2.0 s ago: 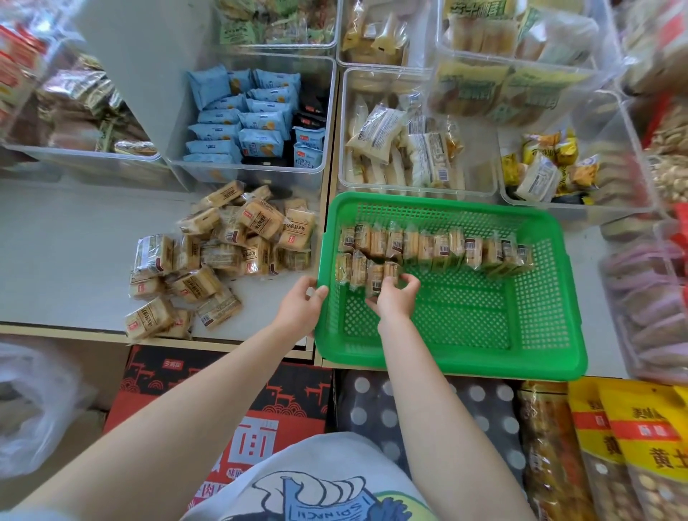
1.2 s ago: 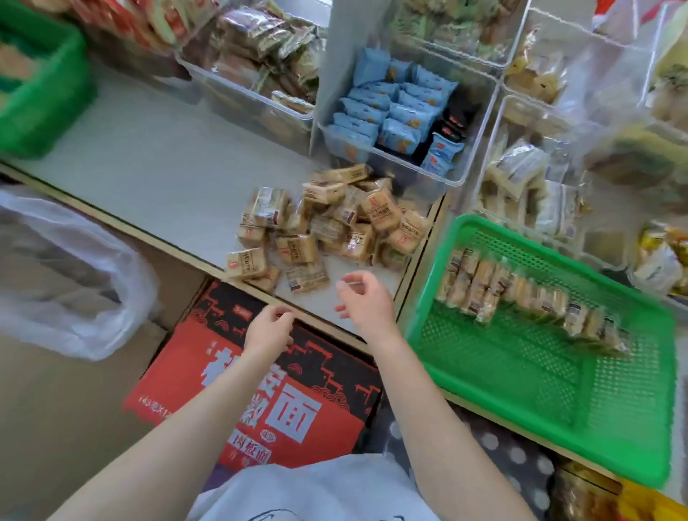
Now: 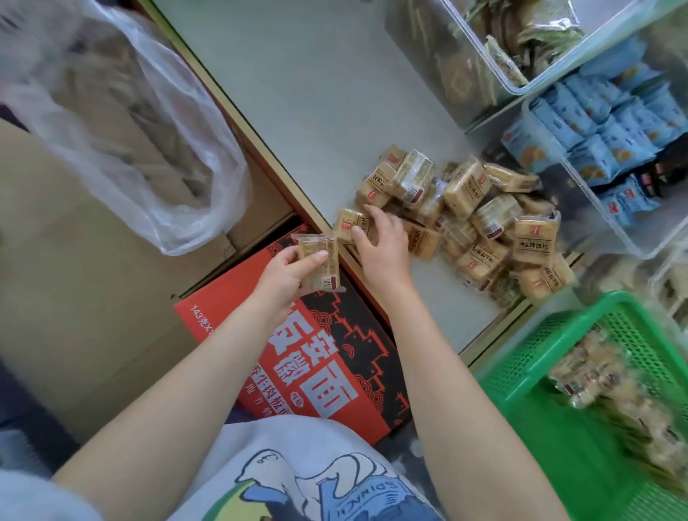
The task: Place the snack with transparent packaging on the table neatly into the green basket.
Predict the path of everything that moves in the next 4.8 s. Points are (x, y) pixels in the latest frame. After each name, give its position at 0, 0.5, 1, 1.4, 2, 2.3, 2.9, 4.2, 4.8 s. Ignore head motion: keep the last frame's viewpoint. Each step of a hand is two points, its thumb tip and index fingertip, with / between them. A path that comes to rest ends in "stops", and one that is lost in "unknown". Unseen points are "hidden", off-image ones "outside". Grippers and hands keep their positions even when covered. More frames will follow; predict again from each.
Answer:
clear-wrapped tan snack packet: (318, 263) (318, 272) (369, 301) (357, 305) (417, 319) (583, 385) (642, 503) (626, 439) (623, 438)
clear-wrapped tan snack packet: (351, 224) (350, 248) (376, 276) (359, 278) (425, 290) (591, 375) (659, 503) (616, 429) (612, 427)
clear-wrapped tan snack packet: (421, 241) (421, 241) (421, 241) (423, 245) (486, 303) (624, 395) (683, 515) (603, 416) (599, 413)
left hand: (324, 254)/(322, 250) (325, 263)/(320, 257) (391, 265)/(376, 257) (374, 270)/(360, 261) (438, 268)/(418, 263) (658, 411)/(543, 311) (665, 502)/(628, 468) (537, 409)/(561, 352) (539, 411)/(566, 354)
right hand: (353, 226)/(366, 205) (343, 241)/(388, 239) (395, 262)/(388, 275) (407, 237)/(430, 257) (487, 307)/(492, 312) (646, 418)/(618, 418) (668, 514)/(644, 502) (609, 409)/(595, 441) (623, 439)/(624, 461)

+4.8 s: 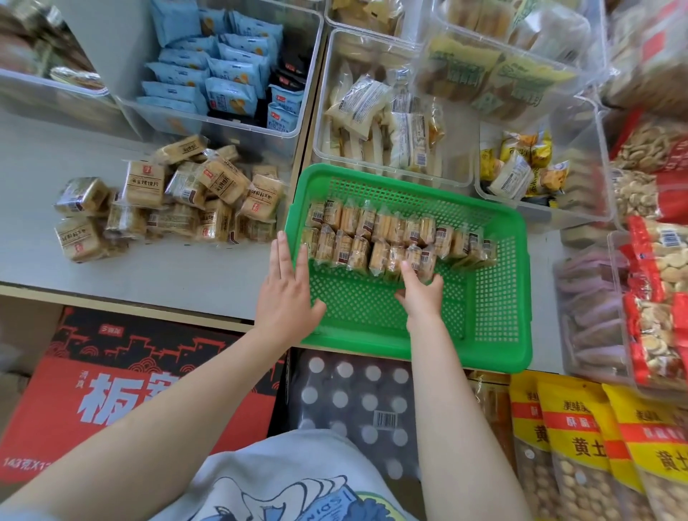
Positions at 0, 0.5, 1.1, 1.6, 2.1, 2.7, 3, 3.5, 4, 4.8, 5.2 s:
clear-wrapped tan snack packets: (222, 179) (222, 179) (212, 192) (153, 275) (246, 304) (341, 302) (317, 276) (323, 267) (319, 268) (311, 270) (311, 270)
clear-wrapped tan snack packets: (216, 220) (216, 220) (216, 220) (216, 220) (216, 220) (216, 220) (216, 220) (216, 220) (216, 220) (206, 257) (217, 289)
left hand: (322, 294)/(298, 239) (176, 295)/(163, 282) (150, 308)/(148, 291) (145, 273)/(159, 277) (244, 264)/(257, 270) (269, 273)/(267, 275) (283, 284)/(282, 283) (282, 282)/(279, 282) (201, 287)/(205, 285) (159, 276)/(160, 272) (187, 278)/(205, 283)
right hand: (402, 261)/(436, 274) (219, 223)/(233, 216) (194, 201)/(227, 199) (151, 278)/(167, 287) (252, 298)/(293, 256) (329, 305)/(355, 295) (301, 276)/(332, 280) (299, 255)/(342, 269) (259, 222)/(277, 219) (188, 258)/(218, 256) (204, 286)/(212, 283)

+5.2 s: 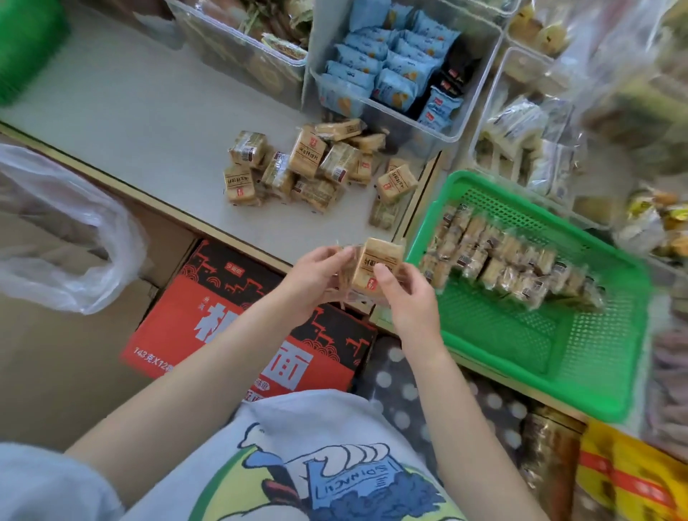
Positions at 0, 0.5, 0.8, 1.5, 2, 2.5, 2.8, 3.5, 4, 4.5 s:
clear-wrapped tan snack packets: (376, 267) (437, 301) (484, 317) (427, 302) stops
clear-wrapped tan snack packet: (397, 183) (397, 183) (397, 183) (397, 183) (397, 183) (397, 183) (399, 185) (401, 198) (363, 254) (410, 281)
clear-wrapped tan snack packet: (384, 213) (384, 213) (384, 213) (384, 213) (384, 213) (384, 213) (384, 213) (380, 209) (380, 237) (439, 280)
left hand: (352, 250)/(355, 258) (437, 269)/(437, 281) (431, 270)/(416, 272) (402, 288)/(397, 286) (402, 287)/(397, 286) (340, 262)/(337, 253) (321, 257)/(309, 228) (325, 259)/(309, 229) (335, 219)/(349, 234) (428, 272)/(421, 250)
right hand: (375, 262)/(375, 261) (441, 307)/(459, 297) (487, 321)/(511, 313) (415, 293)/(452, 295) (419, 282)/(448, 299) (438, 225)/(453, 248) (384, 195)/(395, 184) (370, 209)/(383, 187) (355, 248)/(373, 226) (423, 284)/(431, 275)

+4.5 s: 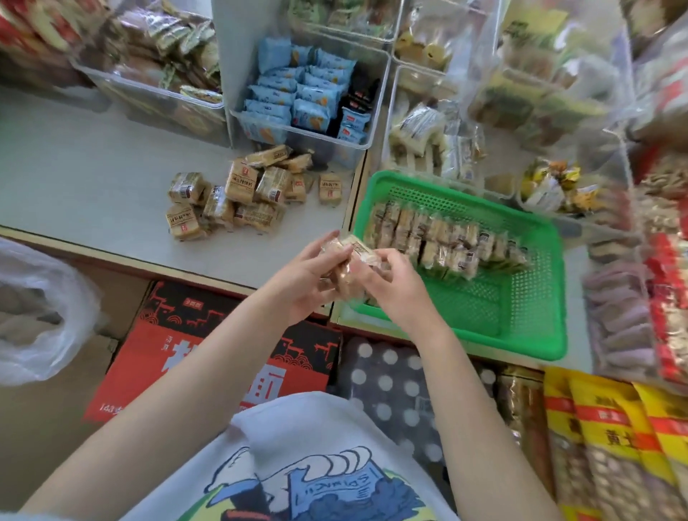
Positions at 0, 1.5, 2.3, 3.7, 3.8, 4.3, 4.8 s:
clear-wrapped tan snack packet: (349, 269) (398, 267) hidden (398, 265) stops
clear-wrapped tan snack packet: (365, 258) (412, 265) hidden (401, 265) (401, 265) hidden hidden
clear-wrapped tan snack packets: (273, 185) (273, 185) (273, 185) (301, 258) (304, 258) (346, 249) (449, 269)
left hand: (353, 252)/(349, 238) (357, 271)/(350, 250) (261, 277)/(246, 256) (287, 277)/(287, 270) (293, 279)/(290, 271) (344, 234)/(342, 245) (396, 259)/(396, 255)
right hand: (348, 261)/(362, 257) (400, 258)/(422, 267) (279, 195)/(285, 198) (298, 256)/(297, 262) (305, 253)/(306, 259) (347, 258)/(366, 250) (435, 282)/(459, 282)

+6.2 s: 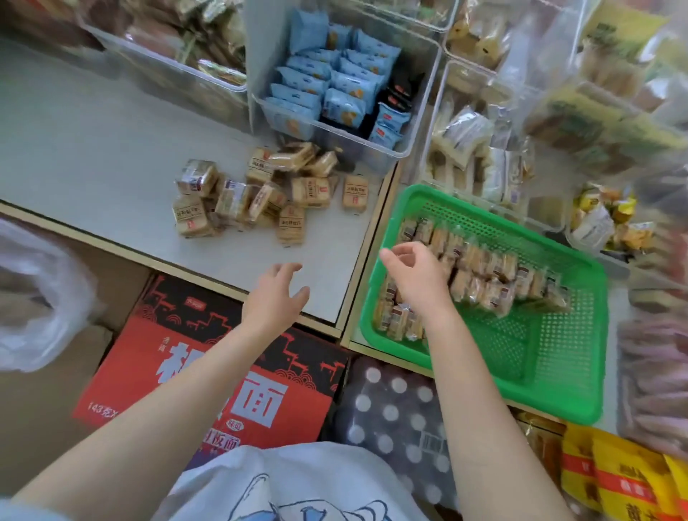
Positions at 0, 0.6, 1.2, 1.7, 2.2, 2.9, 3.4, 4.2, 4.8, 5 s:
clear-wrapped tan snack packet: (265, 202) (257, 200) (245, 205) (238, 210) (270, 223) (313, 291) (433, 325) (440, 301) stops
clear-wrapped tan snack packet: (234, 200) (234, 200) (234, 200) (227, 192) (273, 206) (273, 220) stops
left hand: (307, 283)/(297, 260) (248, 285)/(223, 246) (246, 284)/(221, 246) (246, 283)/(221, 246) (245, 285)/(220, 247) (297, 270)/(282, 242) (443, 321)/(452, 309) (412, 344)/(379, 263) (407, 340)/(382, 265) (317, 283)/(304, 252)
right hand: (382, 247)/(390, 249) (265, 204)/(255, 164) (240, 198)/(235, 185) (206, 211)/(238, 180) (239, 225)/(273, 196) (310, 278)/(314, 264) (498, 328)/(458, 325) (440, 297)/(464, 306) (463, 308)/(486, 315) (441, 273)/(451, 272)

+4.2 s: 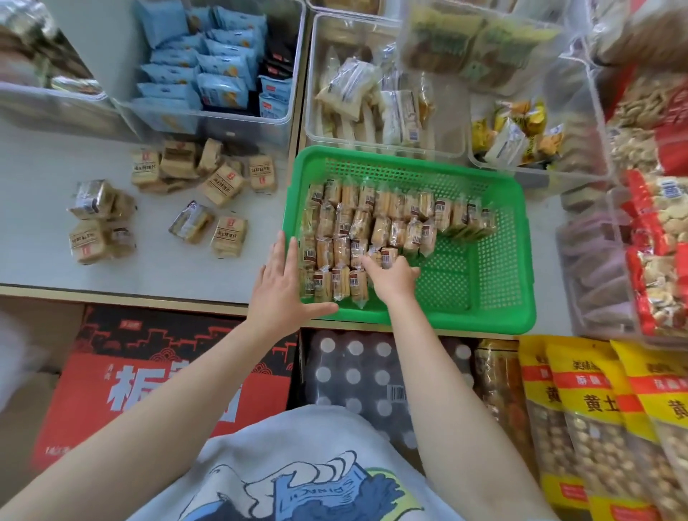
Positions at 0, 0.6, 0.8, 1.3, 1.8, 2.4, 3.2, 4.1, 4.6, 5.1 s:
clear-wrapped tan snack packet: (191, 221) (191, 221) (191, 221) (191, 221) (188, 228) (147, 242) (439, 277) (389, 288) (390, 282) (390, 282)
clear-wrapped tan snack packet: (228, 235) (228, 235) (228, 235) (242, 234) (199, 219) (181, 237) (414, 281) (373, 287) (375, 279) (375, 279)
left hand: (340, 304)/(290, 234) (332, 302)/(293, 236) (230, 269)/(215, 243) (155, 297)/(141, 278) (160, 295)/(140, 277) (136, 249)/(147, 248) (340, 303)/(295, 242) (342, 309)/(297, 245) (322, 299)/(294, 244) (178, 277)/(159, 260)
right hand: (365, 254)/(398, 257) (385, 258)/(417, 260) (338, 226)/(353, 224) (218, 256)/(239, 211) (175, 240)/(191, 193) (135, 272)/(158, 204) (416, 274)/(442, 270) (363, 283)/(404, 276) (352, 242)/(361, 253) (222, 230)/(231, 220)

